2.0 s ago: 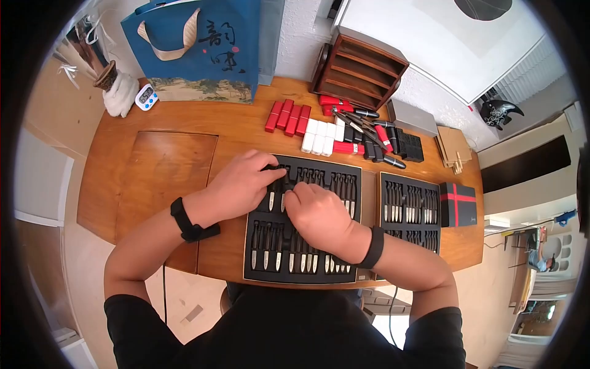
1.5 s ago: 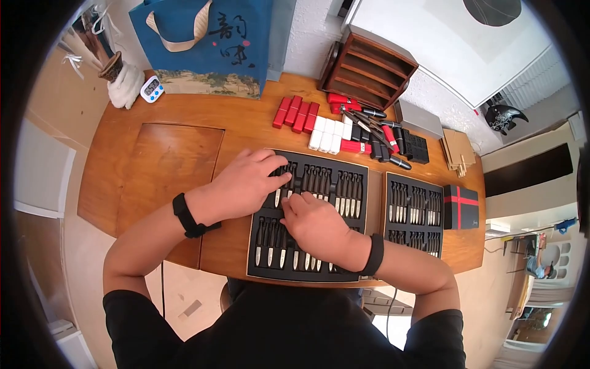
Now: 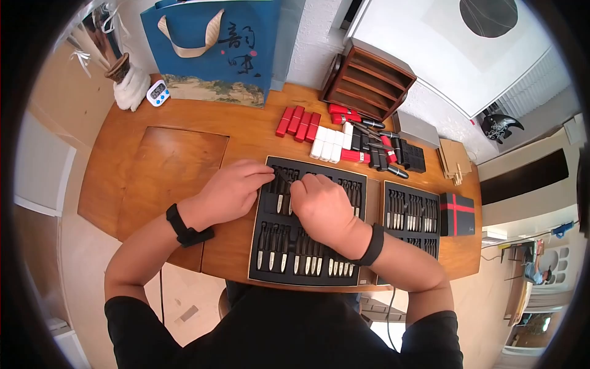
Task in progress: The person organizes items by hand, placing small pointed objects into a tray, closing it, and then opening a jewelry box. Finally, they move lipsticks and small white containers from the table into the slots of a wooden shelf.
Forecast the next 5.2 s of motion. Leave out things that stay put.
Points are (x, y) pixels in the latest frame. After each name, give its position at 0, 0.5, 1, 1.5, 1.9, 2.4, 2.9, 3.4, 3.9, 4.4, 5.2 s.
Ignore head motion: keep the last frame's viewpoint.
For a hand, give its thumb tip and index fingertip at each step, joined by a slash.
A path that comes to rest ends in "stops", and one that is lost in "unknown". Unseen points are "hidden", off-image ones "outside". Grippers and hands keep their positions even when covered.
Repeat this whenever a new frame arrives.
brown and cream pointed stick: (287, 183) (277, 188) stops
brown and cream pointed stick: hidden hidden hidden (376, 137) (356, 148) (295, 177) (284, 186) (282, 188) stops
brown and cream pointed stick: hidden hidden hidden hidden hidden hidden hidden hidden (371, 131) (367, 130) (322, 256)
left hand: (252, 187)/(269, 178) (254, 197)/(274, 186) (252, 200)/(274, 187) (253, 200)/(276, 187) (252, 196)/(276, 187) (240, 184)/(261, 173) (243, 188)/(264, 175) (247, 194)/(267, 185) (251, 197)/(270, 187) (253, 195)/(273, 188) (250, 205)/(271, 198)
right hand: (299, 198)/(303, 198) (273, 219)/(279, 213) (326, 173)/(328, 172) (391, 150)/(387, 146) (365, 160)/(362, 153) (299, 186)/(297, 174) (278, 204)/(277, 194) (266, 231)/(273, 213) (320, 173)/(326, 171) (376, 141)/(377, 138) (327, 269)/(323, 256)

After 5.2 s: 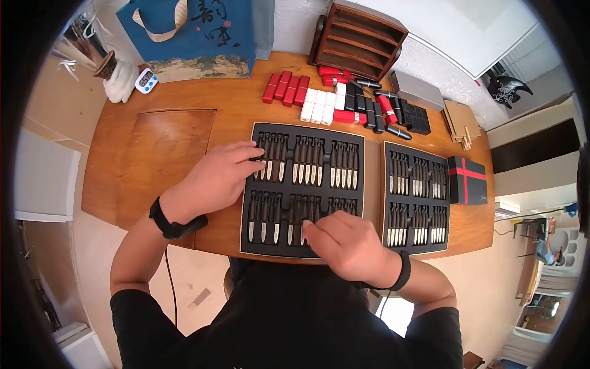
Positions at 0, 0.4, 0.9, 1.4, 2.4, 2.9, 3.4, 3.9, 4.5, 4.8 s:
brown and cream pointed stick: (305, 221) (278, 217) (269, 220) (272, 216) stops
brown and cream pointed stick: (354, 84) (354, 84) (354, 84) (354, 84) (294, 192) (260, 208) (258, 216) stops
left hand: (236, 174)/(258, 165) (236, 187)/(253, 180) (248, 220)/(269, 212) (248, 218)/(269, 212) (228, 194)/(245, 186) (240, 216)/(258, 207) (239, 220)/(257, 211) (230, 210)/(242, 180) (237, 187)/(239, 169) (242, 181)/(246, 168)
right hand: (318, 238)/(312, 223) (290, 234)/(285, 222) (269, 260)/(270, 236) (332, 167)/(333, 162) (300, 197)/(303, 194) (265, 235)/(266, 228) (260, 268)/(265, 240) (434, 216)/(437, 208) (450, 219)/(448, 217) (448, 217)/(449, 214)

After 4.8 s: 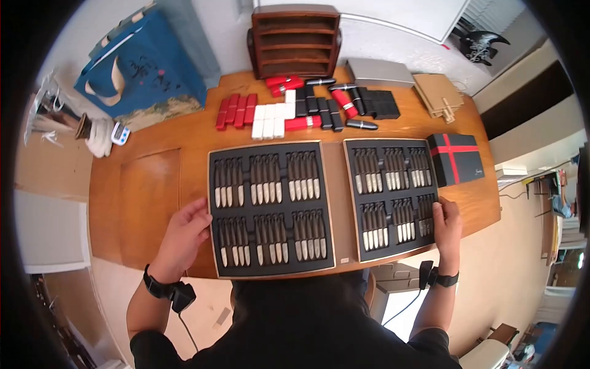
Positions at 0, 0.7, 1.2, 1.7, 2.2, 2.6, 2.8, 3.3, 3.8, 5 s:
brown hinged case with black trays: (327, 204) (300, 211) (298, 213) (242, 213) (242, 216) (226, 213) stops
dark jewelry box lid with red ribbon: (457, 158) (457, 158) (457, 158) (457, 158) (457, 158) (457, 158) (457, 158) (449, 159) (393, 169) (346, 168)
jewelry box base with red flowers and earrings: (450, 163) (450, 163) (450, 163) (450, 163) (450, 163) (450, 163) (450, 163) (445, 164) (391, 174) (346, 173)
left hand: (206, 212)/(211, 198) (252, 283)/(257, 236) (262, 262)/(265, 240) (216, 243)/(211, 215) (255, 181)/(250, 146) (258, 181)/(254, 144) (259, 183)/(255, 141) (258, 182)/(255, 141) (265, 185)/(260, 141) (313, 154)/(313, 156)
right hand: (437, 204)/(439, 199) (383, 218)/(381, 190) (350, 231)/(368, 194) (295, 244)/(301, 197) (297, 238)/(301, 197) (302, 239)/(302, 199) (311, 244)/(305, 203) (468, 156)/(478, 149) (415, 168)/(436, 150) (384, 157)/(387, 162)

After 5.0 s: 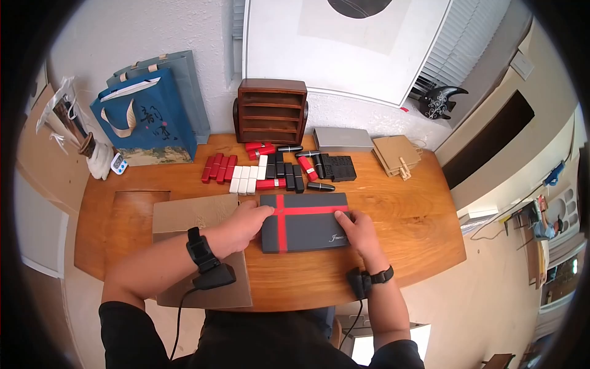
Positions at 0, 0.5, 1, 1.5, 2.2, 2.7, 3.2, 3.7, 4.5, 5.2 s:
dark jewelry box lid with red ribbon: (304, 222) (307, 221) (299, 220) (303, 274) (305, 268) (302, 268) (305, 274) stops
jewelry box base with red flowers and earrings: (304, 226) (307, 225) (303, 220) (299, 214) (299, 214) (299, 214) (302, 219) (299, 224) stops
left hand: (275, 209)/(276, 211) (271, 202)/(274, 205) (264, 198)/(260, 197) (247, 304)/(254, 288) (266, 268)/(265, 254) (259, 247)/(263, 240) (264, 254)/(267, 247) (254, 287)/(256, 283) (235, 227)/(238, 221) (211, 174)/(210, 151)
right hand: (336, 213)/(342, 218) (340, 213)/(341, 216) (335, 222)/(339, 214) (356, 281)/(349, 271) (352, 260)/(352, 248) (342, 253)/(347, 236) (346, 252)/(348, 241) (355, 277)/(347, 269) (355, 243)/(349, 235) (241, 180)/(243, 162)

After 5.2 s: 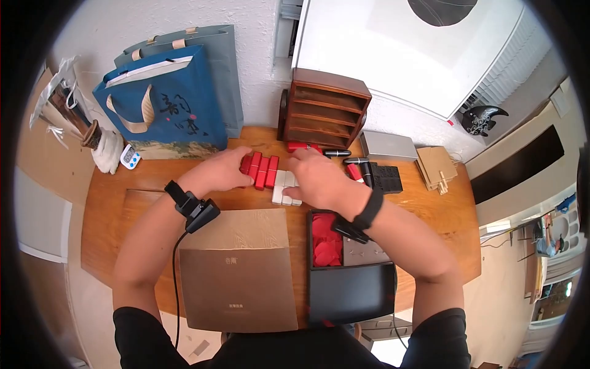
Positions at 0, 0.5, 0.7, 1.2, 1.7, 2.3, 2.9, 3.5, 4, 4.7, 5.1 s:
red square lipstick: (245, 166) (244, 169) (244, 169) (246, 165) (297, 130) (312, 107) (301, 95) stops
red square lipstick: (254, 166) (254, 166) (254, 166) (254, 166) (254, 166) (254, 166) (254, 166) (254, 166) (259, 172) (306, 131) (324, 109)
red square lipstick: (262, 173) (262, 173) (262, 173) (262, 173) (262, 173) (262, 173) (262, 173) (262, 173) (269, 175) (329, 125) (335, 111)
red square lipstick: (272, 172) (258, 166) (251, 166) (257, 158) (316, 124) (329, 110) (320, 96) (330, 97) stops
left hand: (250, 179)/(246, 150) (243, 193)/(250, 157) (243, 189)/(244, 160) (245, 177)/(248, 164) (299, 147)/(303, 136) (312, 109)/(313, 114) (303, 93)/(296, 98) (264, 147)/(257, 145) (264, 175)/(264, 157) (302, 133)/(303, 144) (322, 105)/(326, 119)
right hand: (289, 191)/(292, 169) (255, 187)/(262, 154) (251, 185)/(262, 157) (255, 181)/(261, 144) (304, 145)/(314, 106) (323, 107)/(327, 102) (310, 95)/(310, 98) (293, 155)/(297, 149) (269, 192)/(276, 166) (319, 140)/(335, 109) (330, 121)/(334, 102)

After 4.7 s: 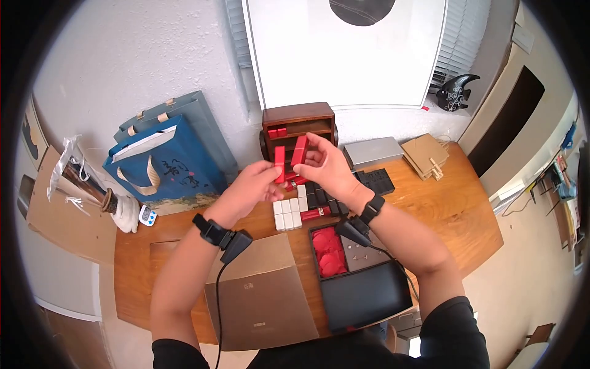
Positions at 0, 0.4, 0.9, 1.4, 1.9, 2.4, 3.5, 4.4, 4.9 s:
red square lipstick: (279, 163) (294, 139) (293, 132) (282, 131) stops
red square lipstick: (300, 152) (303, 138) (301, 131) stops
white square lipstick: (278, 216) (278, 216) (278, 216) (278, 216) (279, 213) (272, 192) (278, 152) (275, 145) (275, 145)
white square lipstick: (288, 214) (288, 214) (288, 214) (288, 214) (287, 215) (279, 191) (287, 150) (284, 144) (284, 144)
white square lipstick: (302, 197) (302, 197) (302, 197) (302, 197) (302, 197) (302, 197) (302, 197) (302, 198) (299, 185)
left hand: (278, 166)/(283, 174) (291, 137)/(298, 147) (295, 131)/(297, 146) (293, 163)/(289, 170) (283, 230)/(279, 203) (275, 211)/(270, 174) (282, 159)/(288, 156) (305, 219)/(291, 205) (288, 222)/(279, 218)
right hand: (294, 168)/(305, 136) (301, 148)/(302, 130) (303, 134)/(301, 130) (306, 170)/(306, 164) (293, 233)/(286, 202) (285, 211)/(276, 179) (293, 163)/(289, 149) (311, 210)/(305, 192) (309, 207)/(304, 197)

